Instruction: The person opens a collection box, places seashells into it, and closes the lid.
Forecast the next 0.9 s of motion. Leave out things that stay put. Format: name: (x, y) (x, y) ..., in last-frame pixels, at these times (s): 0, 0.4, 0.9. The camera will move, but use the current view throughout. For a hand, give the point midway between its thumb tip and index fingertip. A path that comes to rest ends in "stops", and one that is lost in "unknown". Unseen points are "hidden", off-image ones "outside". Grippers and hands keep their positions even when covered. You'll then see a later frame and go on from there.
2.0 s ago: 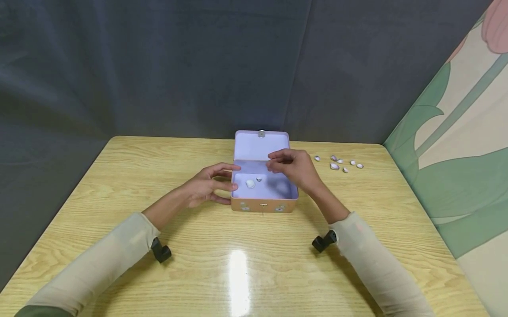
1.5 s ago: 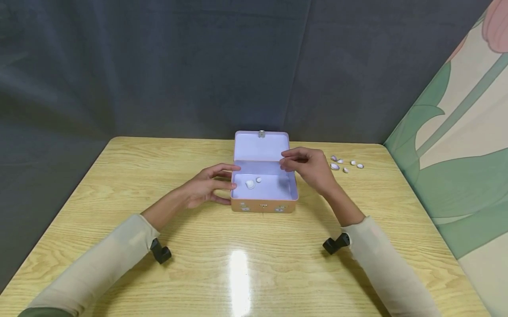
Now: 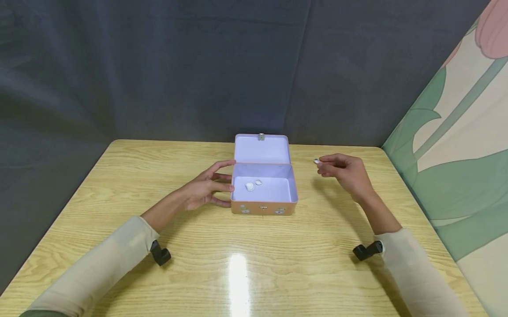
right hand: (325, 163) (339, 162) (352, 162)

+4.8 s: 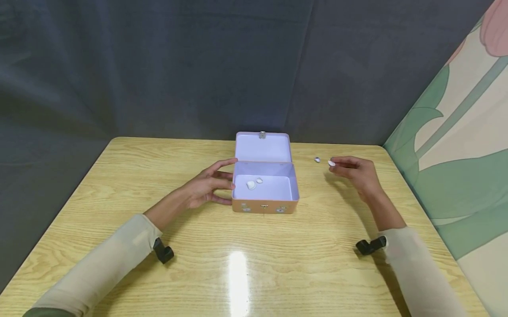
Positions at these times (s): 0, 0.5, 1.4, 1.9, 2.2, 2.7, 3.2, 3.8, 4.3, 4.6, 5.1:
small white seashell: (332, 163) (319, 161) (298, 159) (292, 157) (284, 158) (272, 160) (267, 182) stops
right hand: (337, 164) (326, 162) (304, 160) (297, 159) (289, 160) (277, 162) (279, 160) (296, 161) (310, 159) (318, 158) (331, 157)

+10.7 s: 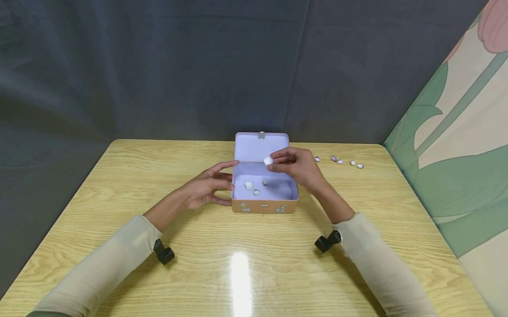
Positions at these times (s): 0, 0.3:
larger white-purple seashell: (268, 161) (264, 181)

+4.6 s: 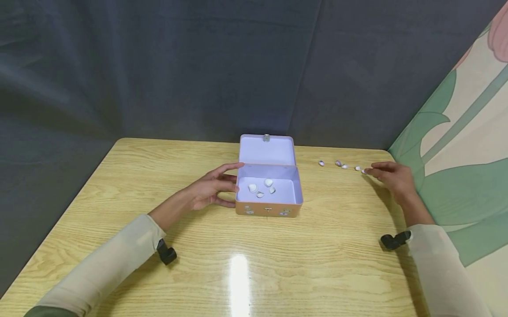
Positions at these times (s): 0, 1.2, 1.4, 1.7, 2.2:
round white-brown seashell: (364, 171) (369, 168) (374, 167) (370, 167) (358, 165)
right hand: (373, 168) (374, 171) (377, 168) (373, 168) (363, 165)

